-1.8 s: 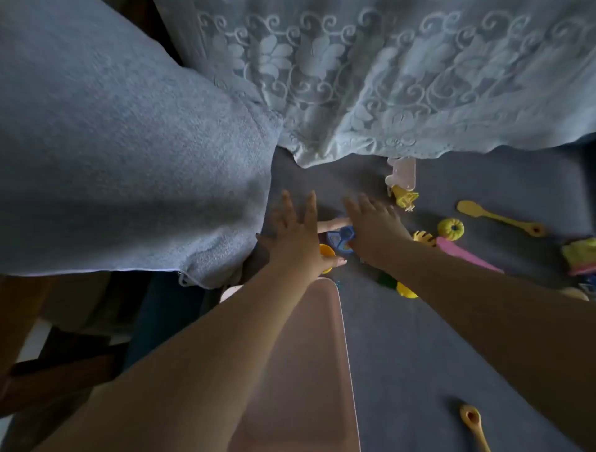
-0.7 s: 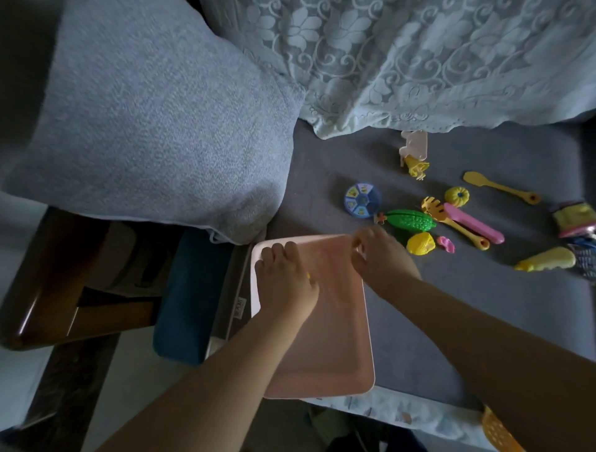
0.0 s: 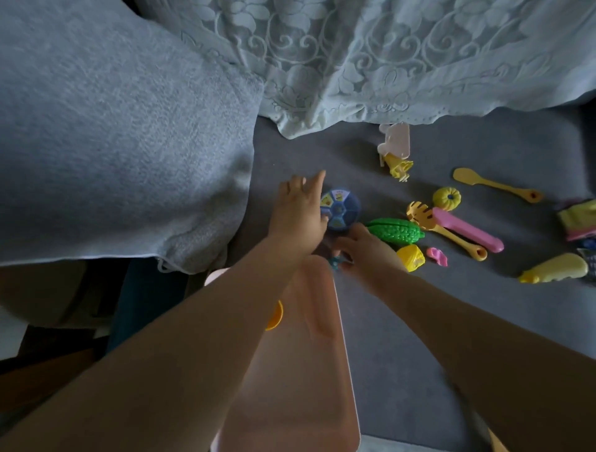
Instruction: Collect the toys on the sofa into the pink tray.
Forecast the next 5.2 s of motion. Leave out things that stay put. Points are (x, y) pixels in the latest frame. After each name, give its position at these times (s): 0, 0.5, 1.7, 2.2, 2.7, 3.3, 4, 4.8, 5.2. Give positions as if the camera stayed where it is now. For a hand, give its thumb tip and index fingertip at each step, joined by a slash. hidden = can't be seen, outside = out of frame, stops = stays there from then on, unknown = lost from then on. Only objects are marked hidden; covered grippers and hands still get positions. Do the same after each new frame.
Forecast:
pink tray: (284, 359) (284, 359) (292, 226) (296, 216) stops
blue toy wheel: (339, 210) (346, 207) (320, 195) stops
small blue toy piece: (336, 262) (385, 247) hidden hidden hidden hidden hidden hidden hidden
tiny red toy figure: (360, 229) (360, 229) hidden hidden hidden (343, 172) (279, 162) (279, 162) hidden
green toy gourd: (394, 231) (394, 231) (394, 231) (408, 230) (420, 229) (372, 175) (289, 169) stops
flat pale pink toy cart: (395, 141) (395, 141) (395, 141) (395, 141) (395, 141) (395, 141) (399, 137) (382, 124) (298, 183)
yellow cone-shaped toy: (398, 167) (398, 167) (398, 167) (398, 167) (398, 167) (398, 167) (403, 171) (406, 162) (344, 171)
left hand: (325, 212)/(318, 168) (344, 223)/(347, 184) (312, 259)/(290, 213) (367, 227)/(360, 203) (373, 228)/(365, 239) (348, 171)/(335, 179) (396, 152)/(405, 115) (374, 111)/(380, 111) (279, 162)/(283, 150)
right hand: (339, 264)/(332, 251) (390, 245)/(389, 242) (359, 204)/(356, 218) (397, 206)/(397, 202) (430, 242)/(430, 213) (365, 175)/(384, 155) (403, 177)/(423, 155) (411, 169)/(415, 167) (344, 177)/(358, 168)

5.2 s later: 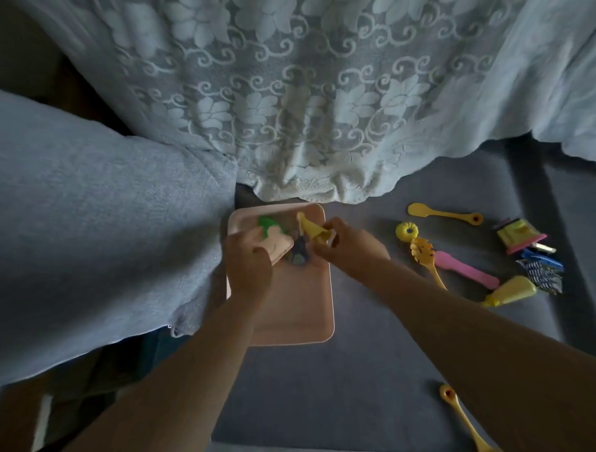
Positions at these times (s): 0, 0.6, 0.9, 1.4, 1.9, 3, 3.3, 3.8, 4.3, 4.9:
flat pale pink toy cart: (277, 245) (263, 299) (263, 299) (263, 299) (263, 299) (263, 299) (263, 299) hidden hidden hidden
yellow cone-shaped toy: (313, 228) (303, 281) stops
orange slotted spoon: (471, 429) (471, 429) (471, 429) (457, 422) (396, 349) (281, 294) stops
small purple toy: hidden (544, 397) (520, 384) (483, 363) (449, 345) (291, 288) (291, 288) hidden hidden hidden
dark green block: (393, 290) (393, 290) (393, 290) (393, 290) (393, 290) (393, 290) (369, 280) (326, 262) (248, 308) (248, 308)
orange pasta fork: (430, 264) (430, 264) (430, 264) (430, 264) (430, 264) (430, 264) (428, 272) (369, 247) (294, 258) (294, 258)
yellow toy pumpkin: (406, 232) (406, 232) (406, 232) (406, 232) (406, 232) (406, 232) (406, 232) (406, 232) (406, 232) (369, 233)
left hand: (256, 241)/(258, 225) (401, 351)/(392, 326) (473, 393)/(425, 379) (459, 399)/(448, 404) (396, 327)/(385, 331) (403, 296)/(393, 281) (391, 296)/(388, 280) (328, 263)/(318, 259) (331, 253)/(317, 240) (410, 236)/(418, 221)
right hand: (311, 242)/(323, 228) (466, 326)/(452, 308) (495, 358)/(481, 334) (519, 372)/(521, 348) (441, 335)/(442, 335) (449, 271)/(447, 266) (433, 292)/(442, 288) (382, 266)/(382, 260) (397, 255)/(389, 249) (454, 236)/(464, 220)

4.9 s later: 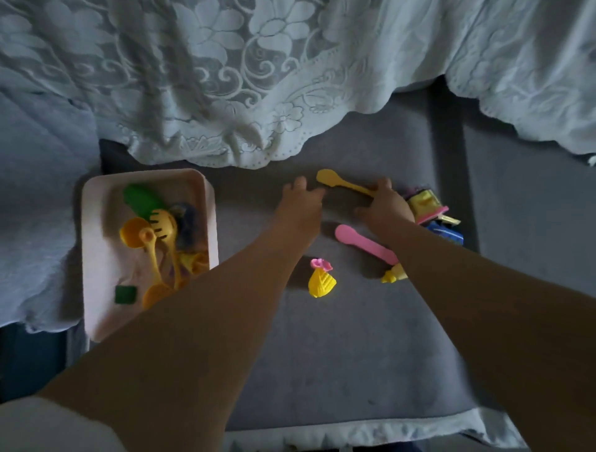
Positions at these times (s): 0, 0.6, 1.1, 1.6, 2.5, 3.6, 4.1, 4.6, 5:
yellow toy pumpkin: (267, 204) (220, 207) (131, 272) (131, 272) (131, 272) hidden hidden hidden hidden
yellow toy spatula: (351, 185) (256, 194) (198, 227) stops
pink toy knife: (366, 244) (366, 244) (366, 244) (371, 248) (249, 218) (142, 306) stops
yellow and pink toy house: (426, 206) (426, 206) (426, 206) (412, 206) (307, 218) (183, 289) stops
yellow ridged toy food: (321, 283) (321, 283) (321, 283) (321, 283) (321, 283) (321, 283) (329, 281) (212, 272) (180, 271)
yellow toy squeeze bottle: (395, 273) (395, 273) (395, 273) (395, 273) (395, 273) (395, 273) (389, 267) (262, 257) (141, 231)
left hand: (311, 209)/(322, 191) (205, 217)/(215, 197) (180, 222)/(180, 207) (354, 238)/(362, 216) (242, 225)/(238, 229) (322, 294)/(311, 258) (324, 286)/(325, 267) (201, 284)/(187, 260) (164, 278)/(138, 254)
right hand: (361, 208)/(374, 189) (258, 216)/(261, 225) (261, 243)/(260, 238) (419, 217)/(404, 206) (297, 236)/(298, 208) (402, 260)/(383, 246) (408, 273)/(392, 255) (258, 279)/(266, 262) (220, 253)/(225, 222)

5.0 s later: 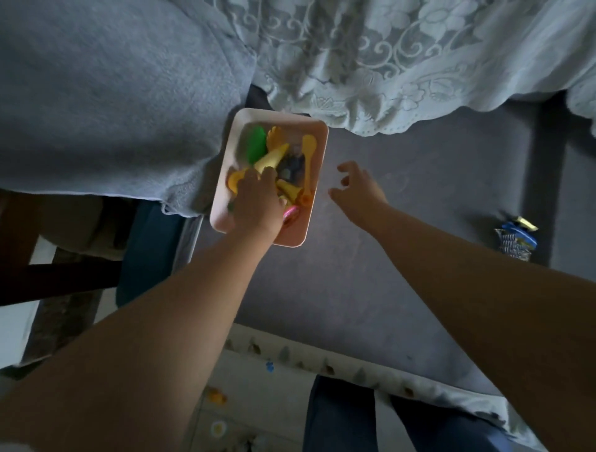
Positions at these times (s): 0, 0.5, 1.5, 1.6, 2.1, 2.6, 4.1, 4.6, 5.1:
pink tray: (270, 177) (270, 177) (270, 177) (270, 177) (270, 177) (270, 177) (516, 241) (510, 242) (510, 240)
yellow ridged toy food: (284, 199) (253, 191) stops
small bright pink toy: (396, 230) (396, 230) (406, 240) (396, 229) (273, 170) hidden hidden hidden hidden
blue toy ship with striped sails: (517, 239) (517, 239) (478, 234) (458, 225) (311, 150) (519, 224) stops
left hand: (282, 194)/(269, 170) (387, 227)/(388, 204) (407, 234)/(397, 232) (396, 222)/(387, 222) (276, 169)/(267, 153) (288, 190)/(285, 185) (555, 248)/(546, 241) (584, 204)/(569, 210) (580, 204)/(567, 210)
right hand: (332, 186)/(339, 165) (457, 231)/(456, 208) (480, 251)/(509, 228) (457, 241)/(484, 218) (305, 169)/(320, 130) (306, 197)/(312, 206) outside/(580, 262) outside outside

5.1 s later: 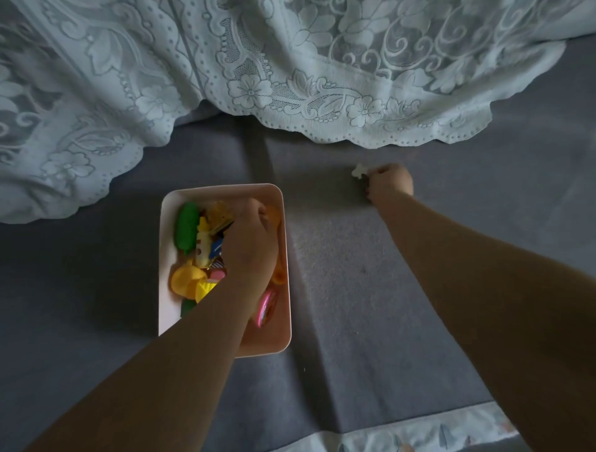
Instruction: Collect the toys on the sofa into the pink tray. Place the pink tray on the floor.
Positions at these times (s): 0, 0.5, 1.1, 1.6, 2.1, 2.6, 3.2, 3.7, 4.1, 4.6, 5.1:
pink tray: (224, 270) (223, 273) (207, 285) outside outside outside outside outside stops
small white toy piece: (359, 171) (241, 267) hidden hidden hidden hidden hidden hidden hidden hidden hidden
left hand: (260, 206)/(261, 215) (214, 254)/(218, 246) (140, 349)/(144, 343) outside outside outside outside outside outside outside outside
right hand: (373, 172)/(371, 173) (258, 228)/(268, 232) (266, 291)/(273, 289) (127, 430)/(134, 431) outside outside outside outside outside outside outside

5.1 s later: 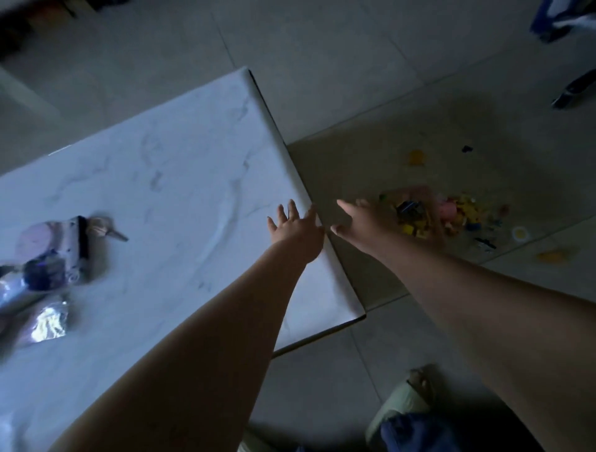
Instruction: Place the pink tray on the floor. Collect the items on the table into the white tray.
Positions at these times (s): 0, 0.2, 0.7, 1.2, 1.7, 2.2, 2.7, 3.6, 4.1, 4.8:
left hand: (322, 221)/(311, 200) (241, 234)/(226, 214) outside outside outside outside outside outside outside outside
right hand: (329, 223)/(341, 195) (253, 237)/(270, 202) (14, 301)/(43, 257) outside outside outside outside outside outside outside

